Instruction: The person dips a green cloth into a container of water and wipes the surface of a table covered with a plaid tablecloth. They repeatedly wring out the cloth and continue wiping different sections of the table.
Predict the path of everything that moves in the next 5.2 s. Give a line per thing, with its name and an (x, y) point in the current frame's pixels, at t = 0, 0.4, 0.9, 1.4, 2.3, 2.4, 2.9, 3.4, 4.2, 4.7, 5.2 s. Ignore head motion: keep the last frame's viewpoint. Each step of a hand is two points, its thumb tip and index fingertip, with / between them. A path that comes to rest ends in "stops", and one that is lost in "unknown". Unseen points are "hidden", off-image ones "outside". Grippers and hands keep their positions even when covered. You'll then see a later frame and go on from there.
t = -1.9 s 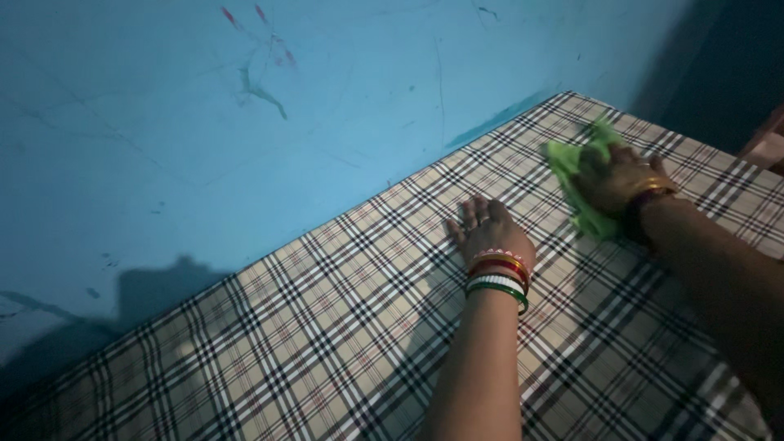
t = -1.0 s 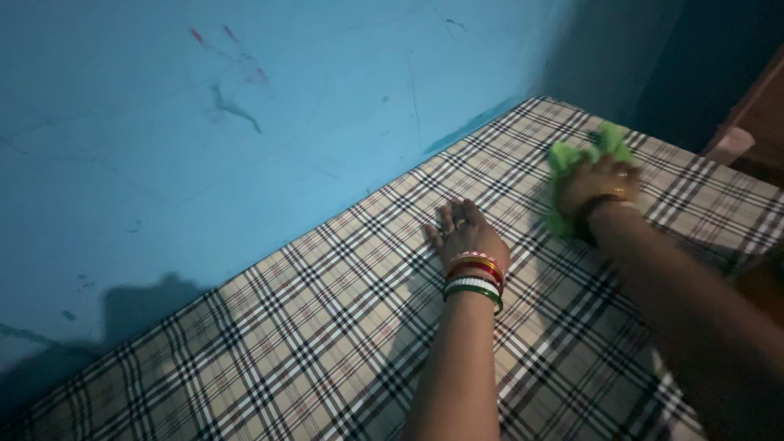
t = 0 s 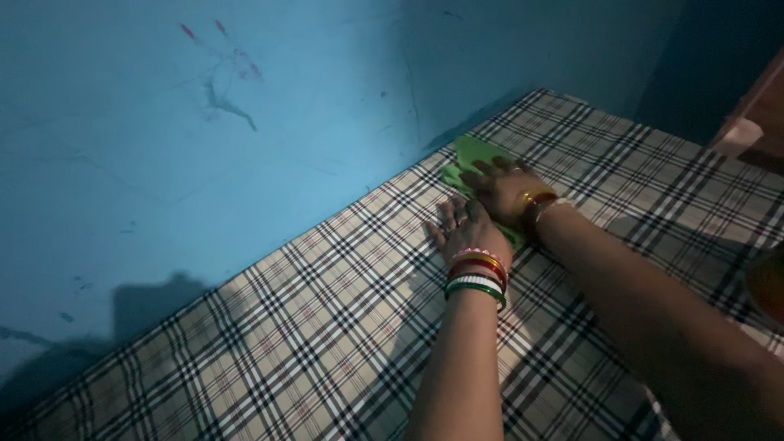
green cloth: (481, 178) (506, 154) (532, 149) (544, 153) (528, 189) (524, 199) (583, 174) (723, 189) outside (761, 184) (672, 251)
orange and white plastic container: (768, 284) (768, 284) (768, 284) (768, 284) (768, 284) (768, 284) (768, 284) (768, 284) outside outside (696, 337)
left hand: (495, 236)/(470, 197) (493, 234)/(472, 198) (500, 234)/(470, 199) (496, 236)/(466, 198) (486, 225)/(471, 191) (486, 225)/(469, 190) (504, 211)/(469, 186) (548, 286)/(521, 249) outside (762, 269)/(752, 250) (613, 310)/(627, 291)
right hand: (478, 194)/(471, 169) (492, 169)/(495, 141) (518, 147)/(530, 136) (518, 165)/(545, 140) (515, 200)/(523, 167) (517, 210)/(517, 177) (576, 195)/(584, 162) (700, 165)/(697, 152) outside (761, 260)/(749, 250) (651, 309)/(647, 297)

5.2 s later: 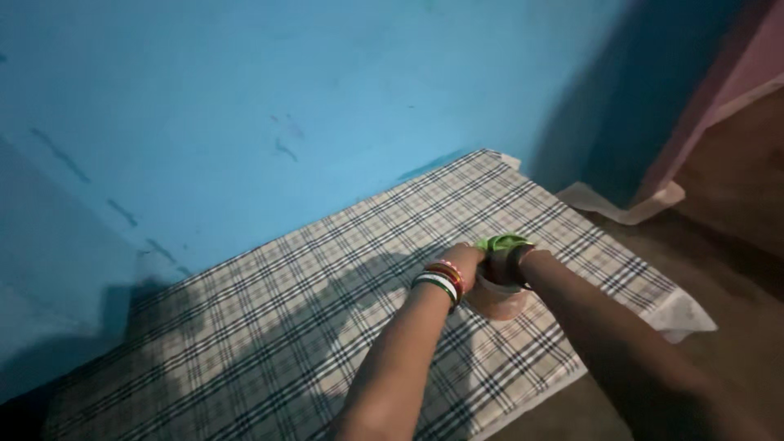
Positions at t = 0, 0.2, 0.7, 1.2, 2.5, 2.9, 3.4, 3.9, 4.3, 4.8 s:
green cloth: (502, 246) (476, 256) (480, 276) hidden (480, 266) (486, 244) (477, 252) (471, 237) hidden hidden
orange and white plastic container: (500, 287) (479, 295) (468, 310) stops
left hand: (466, 272)/(478, 265) (448, 282)/(463, 269) (447, 272)/(453, 257) (449, 265)/(450, 250) (471, 258)/(470, 244) (490, 241)/(486, 235) (489, 230)/(472, 229) (481, 231)/(476, 237) (484, 237)/(475, 244) (484, 243)/(478, 246)
right hand: (486, 274)/(491, 271) (470, 291)/(475, 286) (487, 278)/(493, 265) (458, 290)/(461, 285) (471, 279)/(475, 237) (480, 256)/(484, 233) (464, 286)/(468, 232) (456, 272)/(474, 243) (456, 269)/(474, 244) (457, 283)/(467, 267)

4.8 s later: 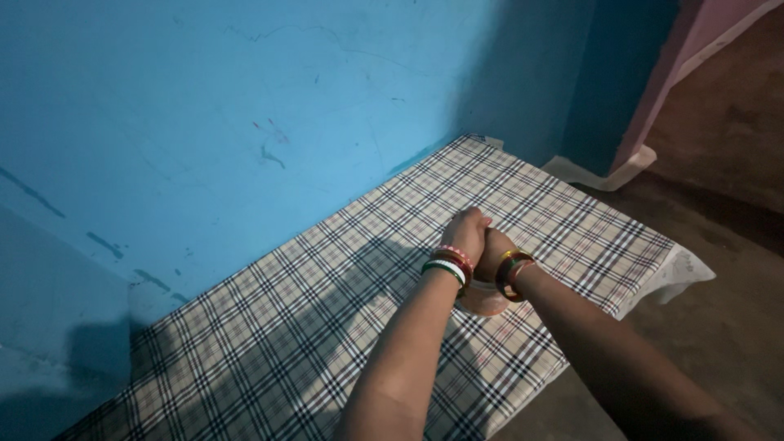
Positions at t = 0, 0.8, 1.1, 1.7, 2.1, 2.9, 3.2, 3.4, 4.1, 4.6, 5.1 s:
green cloth: hidden (487, 230) (484, 225) hidden hidden hidden (488, 229) (483, 231) (386, 215) (375, 212) (464, 208)
orange and white plastic container: (484, 289) (484, 289) (484, 289) (484, 289) (484, 289) (484, 289) (484, 289) (483, 278) (386, 261) (373, 267) (353, 267)
left hand: (488, 218)/(482, 223) (485, 209)/(475, 216) (470, 188)/(458, 204) (494, 195)/(479, 204) (494, 204)/(482, 205) (493, 213)/(481, 208) (477, 213)/(462, 219) (476, 229)/(468, 229) (365, 246)/(355, 232) (355, 246)/(332, 230) (451, 186)/(441, 186)
right hand: (465, 262)/(471, 246) (480, 256)/(489, 221) (476, 246)/(488, 198) (471, 232)/(483, 211) (468, 242)/(476, 224) (466, 246)/(476, 224) (486, 245)/(495, 213) (488, 239)/(496, 214) (383, 232)/(404, 214) (375, 233)/(386, 215) (473, 198)/(482, 186)

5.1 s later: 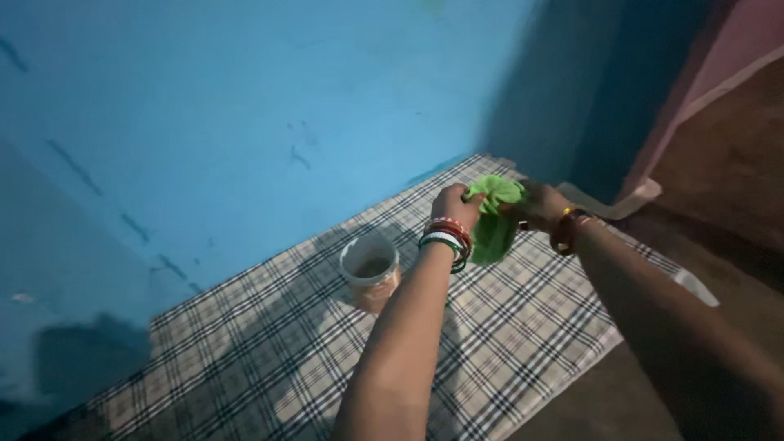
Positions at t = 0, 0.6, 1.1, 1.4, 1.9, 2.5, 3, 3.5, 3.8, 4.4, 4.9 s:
green cloth: (492, 216) (565, 237) (547, 265) (530, 252) (526, 243) (580, 241) (604, 242) (533, 233) (550, 225) (612, 230) (614, 245)
left hand: (482, 193)/(470, 194) (532, 238)/(524, 220) (501, 295)/(486, 247) (496, 286)/(493, 261) (501, 293)/(491, 248) (502, 294)/(488, 250) (505, 306)/(491, 247) (515, 286)/(503, 257) (512, 280)/(506, 266) (513, 280)/(506, 246) (523, 295)/(517, 259)
right hand: (502, 207)/(510, 195) (580, 229)/(578, 211) (568, 254)/(578, 233) (515, 259)/(513, 233) (508, 247)/(512, 225) (546, 248)/(559, 216) (583, 253)/(591, 227) (530, 246)/(533, 227) (529, 235)/(536, 210) (588, 225)/(612, 203) (610, 232)/(623, 221)

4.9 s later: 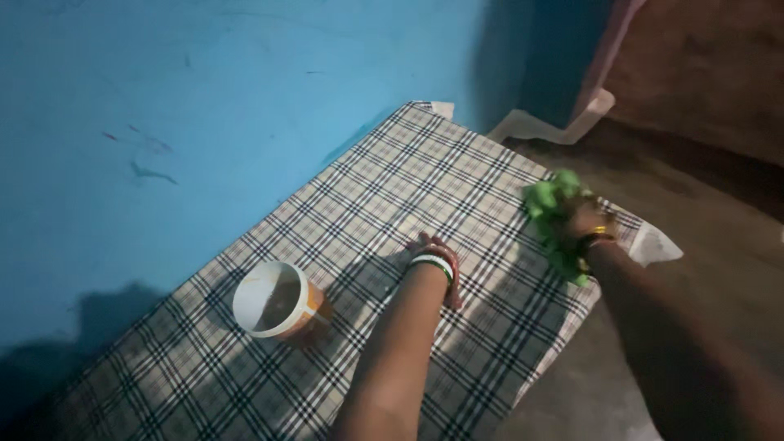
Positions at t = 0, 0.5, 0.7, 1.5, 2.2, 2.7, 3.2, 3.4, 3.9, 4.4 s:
green cloth: (557, 220) (510, 213) (546, 205) (595, 219) (569, 228) (494, 232) (552, 219) (503, 243) (600, 270) (548, 241)
left hand: (457, 305)/(450, 255) (497, 271)/(483, 241) (498, 258)/(489, 227) (483, 313)/(475, 236) (496, 312)/(468, 237) (486, 311)/(470, 244) (493, 316)/(464, 244) (490, 313)/(467, 242) (495, 318)/(477, 261) (524, 306)/(522, 264)
right hand: (551, 208)/(566, 189) (499, 235)/(493, 206) (536, 208)/(541, 176) (576, 222)/(595, 192) (556, 235)/(567, 199) (494, 263)/(486, 232) (536, 239)/(538, 206) (489, 276)/(487, 237) (599, 265)/(606, 257) (542, 264)/(548, 228)

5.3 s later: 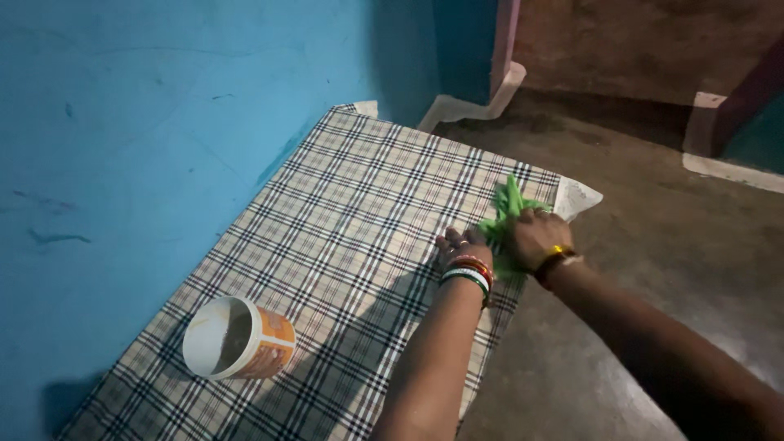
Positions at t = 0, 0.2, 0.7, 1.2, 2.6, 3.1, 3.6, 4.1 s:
green cloth: (510, 218) (535, 207) (517, 216) (542, 195) (539, 201) (518, 231) (478, 225) (537, 187)
left hand: (492, 299)/(470, 229) (497, 304)/(475, 232) (493, 307)/(474, 234) (486, 282)/(465, 227) (492, 291)/(471, 227) (492, 316)/(479, 247) (470, 294)/(418, 245) (469, 302)/(410, 245)
right hand: (514, 239)/(518, 226) (547, 215)/(552, 196) (518, 233)/(507, 204) (537, 204)/(532, 174) (538, 190)/(547, 164) (519, 249)/(519, 231) (479, 204)/(481, 188) (505, 200)/(514, 172)

